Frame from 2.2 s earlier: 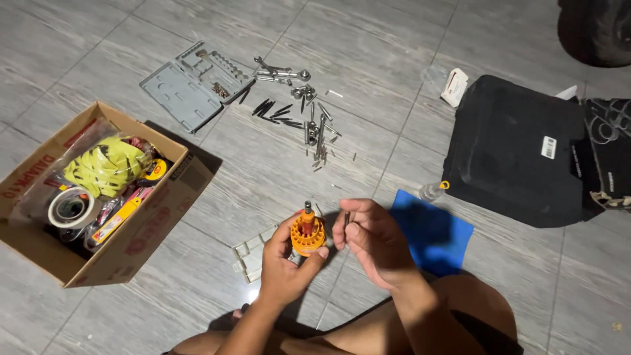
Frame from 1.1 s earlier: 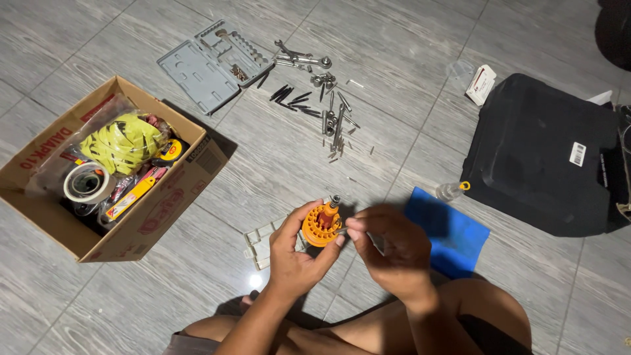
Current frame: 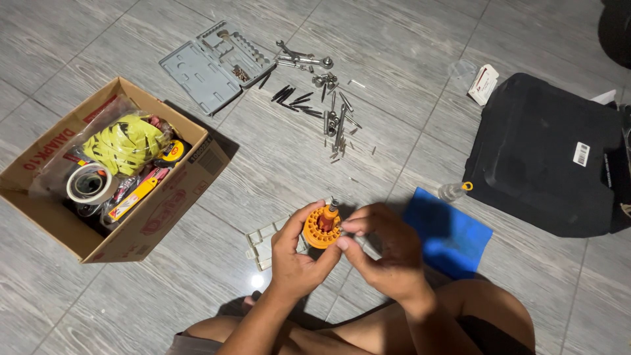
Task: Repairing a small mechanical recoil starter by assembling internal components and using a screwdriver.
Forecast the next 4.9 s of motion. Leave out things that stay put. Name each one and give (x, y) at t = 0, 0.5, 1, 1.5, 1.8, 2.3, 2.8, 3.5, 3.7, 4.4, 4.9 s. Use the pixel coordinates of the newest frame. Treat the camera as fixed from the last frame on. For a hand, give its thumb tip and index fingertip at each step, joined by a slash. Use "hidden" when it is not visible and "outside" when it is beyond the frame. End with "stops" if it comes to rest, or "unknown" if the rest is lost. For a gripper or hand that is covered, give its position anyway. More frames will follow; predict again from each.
orange screwdriver with round bit holder: (322, 227) (331, 229) (324, 224) (323, 225) (308, 219) (281, 213) (270, 211) (281, 218) (281, 217) (312, 229) (321, 235)
small silver screwdriver bit: hidden hidden hidden hidden hidden hidden (340, 161) (341, 175) (341, 179) (367, 211) (387, 235)
left hand: (341, 238)/(323, 203) (345, 240)/(327, 207) (341, 234)/(320, 202) (337, 239)/(321, 204) (324, 231)/(307, 197) (296, 230)/(277, 190) (294, 217)/(263, 193) (304, 225)/(278, 198) (305, 225)/(279, 199) (336, 238)/(314, 211) (345, 245)/(325, 217)
right hand: (342, 237)/(348, 231) (355, 235)/(362, 230) (347, 231)/(353, 229) (333, 243)/(347, 229) (384, 183)/(385, 180) (363, 169)/(361, 157) (339, 165)/(338, 165) (346, 187)/(347, 186) (346, 184)/(344, 182) (374, 217)/(371, 207) (374, 239)/(395, 227)

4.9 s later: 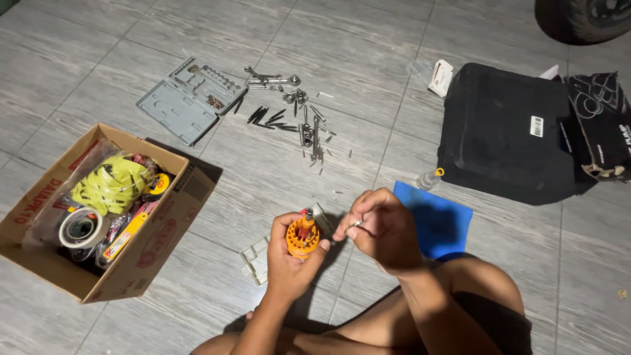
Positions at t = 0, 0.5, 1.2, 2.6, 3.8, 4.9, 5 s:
orange screwdriver with round bit holder: (303, 236) (303, 240) (303, 239) (287, 235) (283, 225) (314, 237) (314, 237)
small silver screwdriver bit: (357, 224) (334, 233) (314, 244) hidden hidden hidden hidden
small silver screwdriver bit: (336, 192) (336, 192) (336, 192) (336, 192) (340, 177) (325, 231) (325, 231)
left hand: (325, 241)/(304, 219) (327, 246)/(304, 222) (329, 245)/(305, 222) (309, 241)/(274, 222) (300, 238)/(282, 206) (329, 248)/(311, 218) (328, 249)/(309, 219)
right hand: (347, 229)/(362, 215) (341, 234)/(344, 227) (321, 245)/(325, 243) (342, 195)/(346, 186) (342, 180)/(334, 169) (334, 234)/(336, 228) (334, 233)/(334, 229)

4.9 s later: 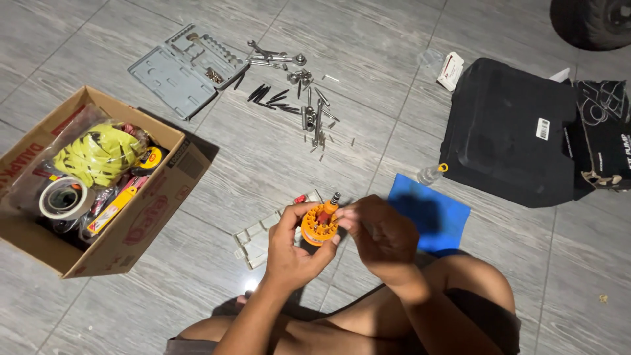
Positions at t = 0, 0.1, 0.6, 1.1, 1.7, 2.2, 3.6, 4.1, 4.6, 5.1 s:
orange screwdriver with round bit holder: (319, 224) (320, 224) (321, 226) (320, 225) (308, 216) (288, 208) (309, 219) (312, 220) (304, 213) (309, 217)
small silver screwdriver bit: hidden hidden hidden hidden hidden hidden (358, 187) (356, 212) (342, 200) (325, 217)
left hand: (335, 236)/(318, 203) (334, 237)/(316, 205) (334, 237)/(317, 204) (334, 237)/(317, 203) (324, 229)/(305, 201) (303, 219)/(283, 192) (324, 232)/(309, 207) (327, 233)/(309, 206) (322, 225)/(301, 196) (326, 228)/(307, 198)
right hand: (344, 222)/(347, 216) (344, 221)/(345, 217) (346, 224)/(347, 219) (342, 224)/(344, 219) (358, 195)/(352, 189) (347, 189)/(346, 181) (358, 196)/(355, 176) (355, 222)/(345, 199) (342, 209)/(341, 192) (332, 219)/(336, 213)

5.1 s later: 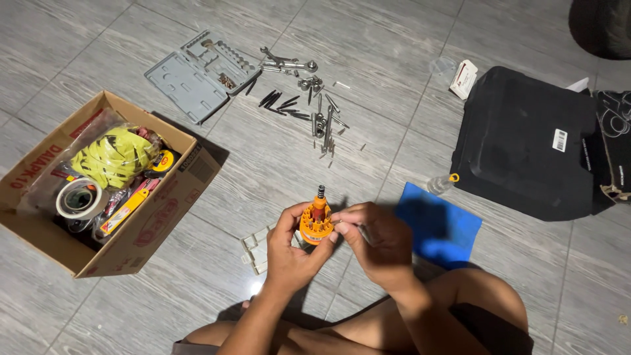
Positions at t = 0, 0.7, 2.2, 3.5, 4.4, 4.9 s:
orange screwdriver with round bit holder: (317, 222) (312, 220) (264, 195) (316, 223) stops
small silver screwdriver bit: hidden hidden (333, 158) (349, 212) (333, 228) (325, 231)
left hand: (333, 233)/(315, 203) (328, 228)/(309, 204) (275, 210)/(253, 184) (321, 241)/(309, 206) stops
right hand: (340, 225)/(343, 219) (332, 232)/(328, 218) (330, 164)/(332, 163) (348, 221)/(351, 204) (342, 232)/(343, 229) (333, 237)/(329, 229)

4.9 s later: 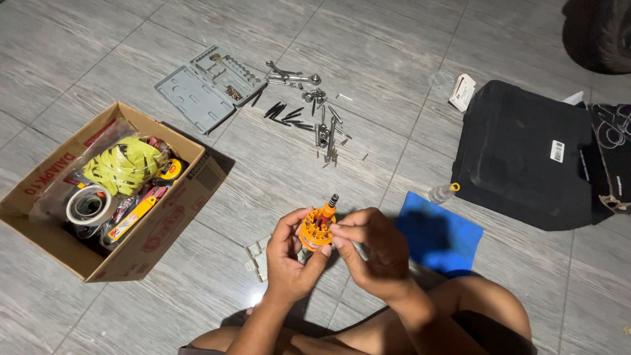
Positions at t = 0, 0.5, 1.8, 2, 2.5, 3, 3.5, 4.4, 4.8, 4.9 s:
orange screwdriver with round bit holder: (317, 229) (316, 225) (289, 207) (295, 211) (321, 235) stops
small silver screwdriver bit: (365, 157) (365, 157) (363, 163) (359, 178) (378, 231) (379, 216) (363, 232) (338, 237) stops
left hand: (328, 245)/(310, 211) (326, 244)/(311, 208) (305, 219)/(285, 192) (312, 226)/(290, 196) (336, 253)/(320, 216) (331, 247)/(317, 210) stops
right hand: (338, 238)/(334, 231) (330, 238)/(337, 213) (367, 162)/(365, 164) (363, 183)/(363, 180) (375, 236)/(364, 232) (373, 231)/(370, 227) (363, 240)/(363, 233) (345, 237)/(347, 234) (341, 239)/(340, 235) (341, 237)/(339, 233)

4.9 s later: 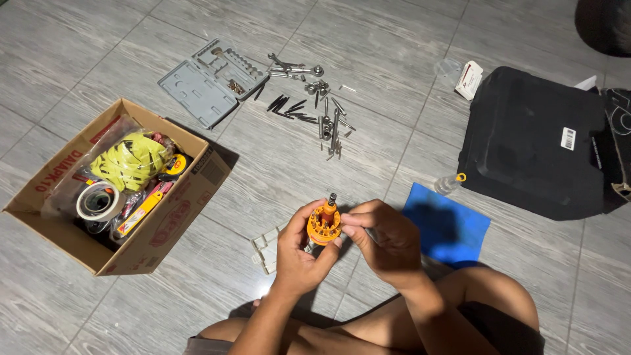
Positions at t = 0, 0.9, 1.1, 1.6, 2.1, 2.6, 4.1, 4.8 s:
orange screwdriver with round bit holder: (324, 223) (299, 209) (292, 205) (283, 197) (298, 205) (304, 215) (327, 236) (331, 238)
small silver screwdriver bit: hidden hidden hidden (343, 157) hidden hidden (350, 245) (343, 245)
left hand: (337, 238)/(325, 202) (313, 222)/(297, 192) (306, 216)/(288, 188) (297, 207)/(282, 181) (313, 219)/(297, 188) (318, 232)/(304, 202) (346, 250)/(332, 207) (350, 249)/(335, 210)
right hand: (347, 226)/(344, 221) (354, 198)/(359, 186) (342, 176)/(348, 167) (344, 158)/(343, 151) (369, 208)/(364, 198) (375, 207)/(367, 203) (357, 240)/(361, 228) (353, 251)/(356, 245)

